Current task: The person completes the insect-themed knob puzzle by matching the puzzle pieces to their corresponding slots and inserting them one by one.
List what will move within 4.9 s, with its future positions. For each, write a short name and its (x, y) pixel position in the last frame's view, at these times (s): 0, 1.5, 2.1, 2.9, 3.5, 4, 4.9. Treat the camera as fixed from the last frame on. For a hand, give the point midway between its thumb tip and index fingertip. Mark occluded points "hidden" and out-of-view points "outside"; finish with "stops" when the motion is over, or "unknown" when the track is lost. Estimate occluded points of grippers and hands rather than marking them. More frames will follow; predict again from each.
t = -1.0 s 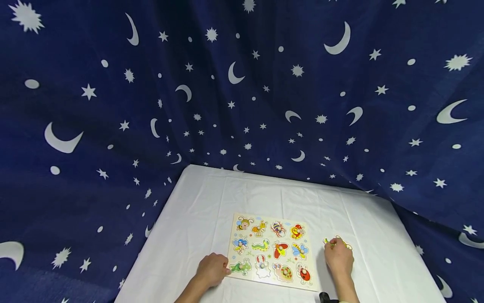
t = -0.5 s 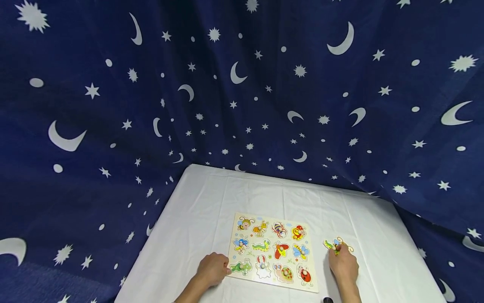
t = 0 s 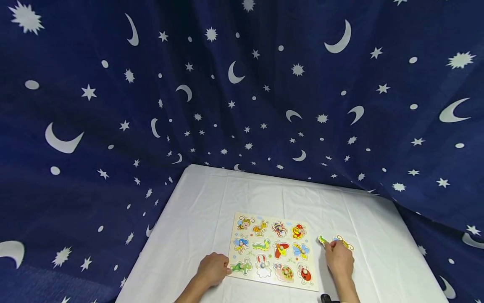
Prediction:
green caterpillar puzzle piece: (324, 242) (275, 240) (262, 244) stops
right hand: (338, 250) (286, 243) (273, 245) (267, 250) (268, 248) (290, 239) (349, 242)

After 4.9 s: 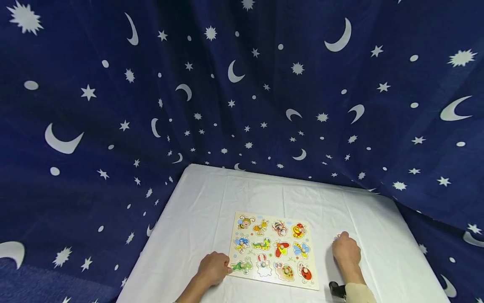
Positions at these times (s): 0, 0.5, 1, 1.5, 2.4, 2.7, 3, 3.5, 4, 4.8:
blue-winged bee puzzle piece: (340, 239) (339, 240) (333, 235) (313, 223) (272, 221) (265, 221) (258, 222) (248, 221) (245, 221) (243, 223)
right hand: (349, 242) (354, 245) (347, 241) (323, 228) (279, 225) (272, 223) (265, 222) (258, 222) (254, 222) (249, 225)

